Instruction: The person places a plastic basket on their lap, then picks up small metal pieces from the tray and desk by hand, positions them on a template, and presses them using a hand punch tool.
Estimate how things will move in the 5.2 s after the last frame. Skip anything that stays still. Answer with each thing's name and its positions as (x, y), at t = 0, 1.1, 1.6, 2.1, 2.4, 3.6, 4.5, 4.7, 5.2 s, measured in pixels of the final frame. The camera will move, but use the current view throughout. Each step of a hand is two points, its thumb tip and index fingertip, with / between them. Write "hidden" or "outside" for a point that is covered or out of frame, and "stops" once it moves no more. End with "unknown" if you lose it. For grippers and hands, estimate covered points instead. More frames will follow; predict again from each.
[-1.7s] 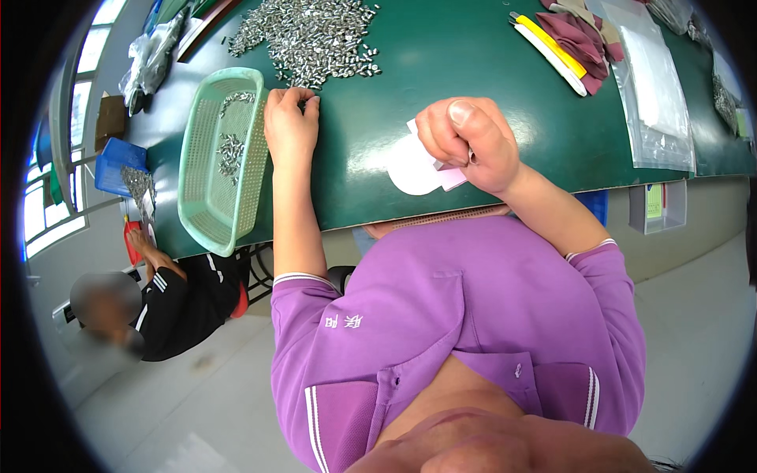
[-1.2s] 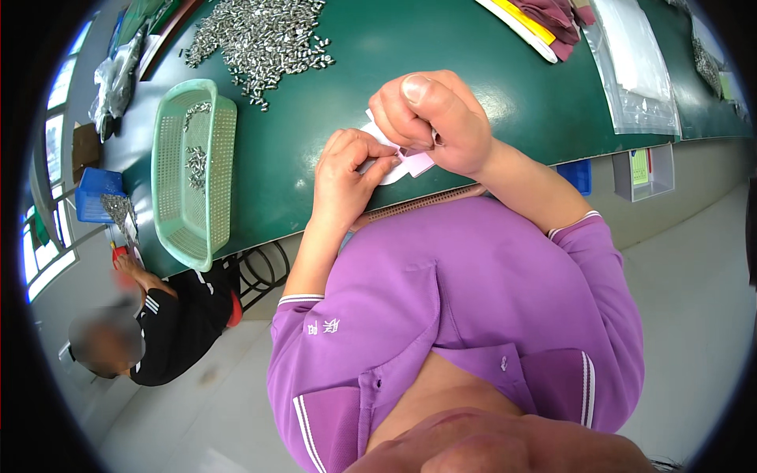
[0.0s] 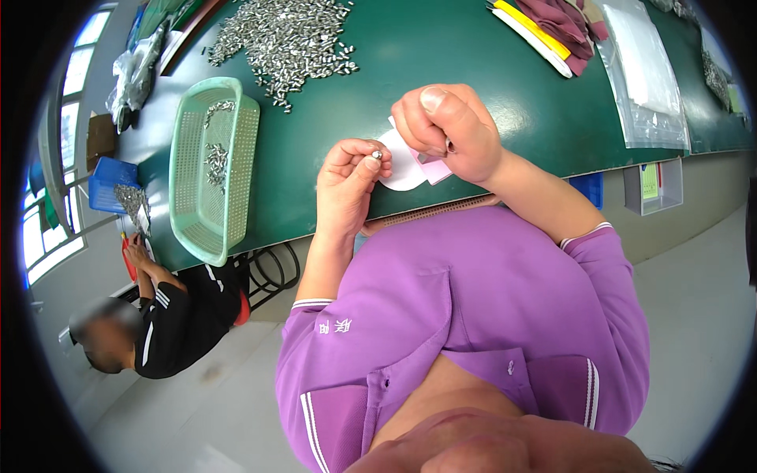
metal hand punch tool: (433, 154) (420, 156) (419, 155) (422, 155) (431, 148) (456, 150) (431, 151) stops
small metal piece: hidden hidden (286, 108) (316, 114) (415, 157) (418, 161) (416, 163) hidden hidden
left hand: (378, 158)/(375, 152) (245, 142)/(242, 137) (293, 112)/(280, 109) (322, 112)/(312, 115) (409, 162)/(406, 156) (410, 166)/(405, 159) (409, 172)/(409, 165) (411, 202)/(416, 193) (352, 240)/(339, 239)
right hand: (424, 96)/(444, 143) (439, 89)/(452, 140) (440, 89)/(452, 141) (436, 90)/(450, 141) (442, 89)/(455, 140) (431, 103)/(452, 150) (434, 71)/(450, 123) (432, 63)/(448, 117) (433, 48)/(448, 110)

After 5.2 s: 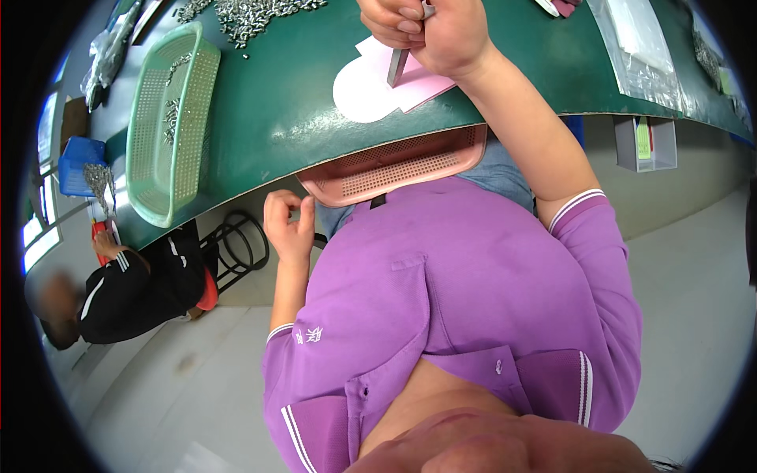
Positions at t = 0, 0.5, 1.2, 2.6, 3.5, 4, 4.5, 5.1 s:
metal hand punch tool: (400, 61) (470, 96) hidden (551, 94) (405, 26) (394, 21) outside outside
pink plastic basket: (396, 166) (389, 160) (444, 151) (411, 172) stops
handful of small metal pieces: hidden hidden hidden hidden hidden hidden (302, 6) (328, 42)
left hand: (314, 197)/(300, 197) (313, 187)/(306, 185) (340, 154)/(339, 151) (262, 143)/(269, 131) (286, 49)/(292, 25) (315, 8)/outside (285, 12)/outside (337, 59)/(314, 18)
right hand: outside/(421, 11) (527, 10)/(495, 72) (540, 131)/(547, 119) unknown

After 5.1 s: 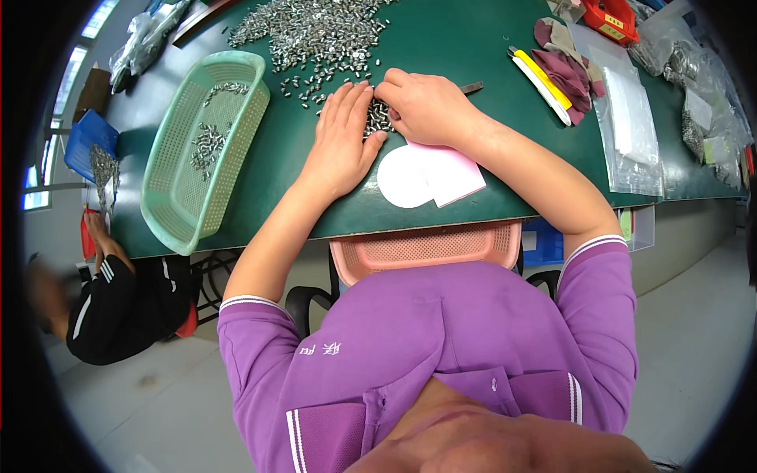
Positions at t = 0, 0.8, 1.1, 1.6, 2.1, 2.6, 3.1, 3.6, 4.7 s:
metal hand punch tool: (470, 89) (463, 165) (448, 169) (447, 166) (455, 161) (458, 164) (484, 174) (490, 180) (482, 174)
small metal piece: hidden hidden (364, 168) (361, 172) (420, 186) (421, 188) (418, 190) hidden (420, 192)
left hand: (380, 134)/(369, 89) (354, 175)/(350, 166) (358, 175)/(354, 167) (352, 178)/(352, 172) (414, 191)/(412, 182) (412, 194)/(412, 181) (411, 197)/(409, 187) stops
right hand: (395, 108)/(390, 98) (575, 140)/(514, 184) (516, 129)/(479, 179) (499, 125)/(471, 177) (498, 112)/(477, 168) (491, 117)/(477, 173) (482, 122)/(471, 171) (502, 123)/(480, 184) (475, 115)/(472, 174)

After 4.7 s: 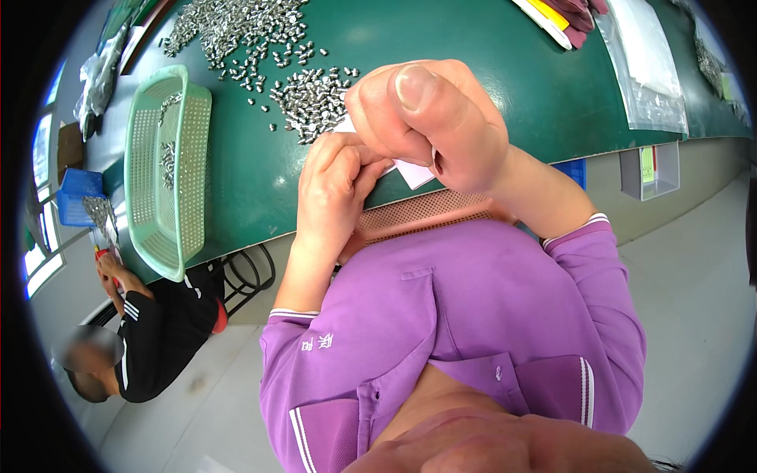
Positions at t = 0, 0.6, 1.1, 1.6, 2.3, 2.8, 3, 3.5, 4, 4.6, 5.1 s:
metal hand punch tool: (434, 157) (437, 146) (437, 147) (432, 138) (452, 134) (448, 156) (445, 159) (428, 142) (432, 140) (449, 142) (449, 154)
small metal piece: (393, 160) (411, 202) hidden hidden hidden hidden hidden hidden hidden hidden hidden
small metal piece: hidden hidden hidden (347, 123) (387, 156) (388, 164) (394, 172) (409, 190) hidden hidden hidden
small metal piece: hidden hidden hidden hidden hidden hidden hidden hidden (347, 118) (389, 156) (388, 160)
left hand: (383, 165)/(375, 159) (402, 209)/(399, 196) (344, 133)/(333, 121) (345, 134)/(335, 128) (380, 163)/(372, 158) (383, 169)/(378, 164) (381, 169)/(376, 164) (404, 195)/(399, 184) (343, 128)/(334, 122) (380, 163)/(377, 156) (379, 165)/(373, 155)
right hand: (397, 77)/(428, 151) (396, 74)/(423, 141) (398, 71)/(406, 143) (414, 77)/(413, 135) (428, 59)/(435, 135) (411, 69)/(438, 153) (415, 62)/(440, 157) (389, 66)/(410, 137) (398, 62)/(417, 132) (412, 66)/(438, 136) (409, 83)/(440, 145)

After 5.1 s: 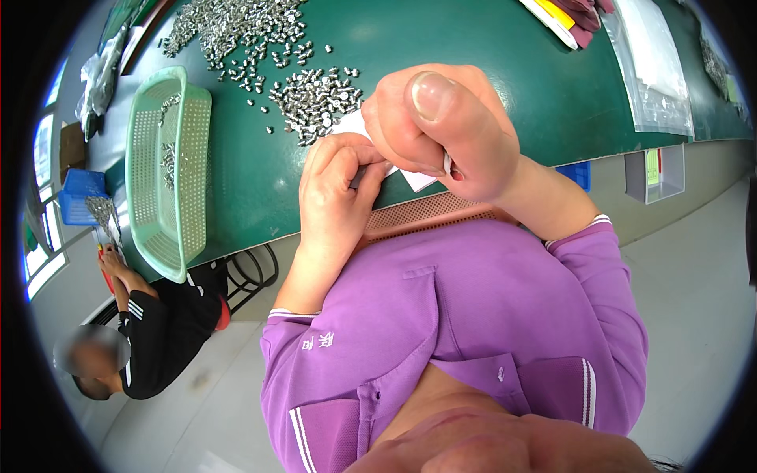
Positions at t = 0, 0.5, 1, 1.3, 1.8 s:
metal hand punch tool: (448, 163) (427, 153) (429, 153) (431, 154) (439, 151)
small metal piece: (389, 161) (410, 200) hidden hidden hidden
left hand: (380, 167)/(374, 157) (402, 197)/(397, 188) (335, 126)/(325, 123) (341, 124)/(327, 122) (344, 128)/(333, 131)
right hand: (406, 90)/(440, 153) (390, 81)/(408, 145) unknown

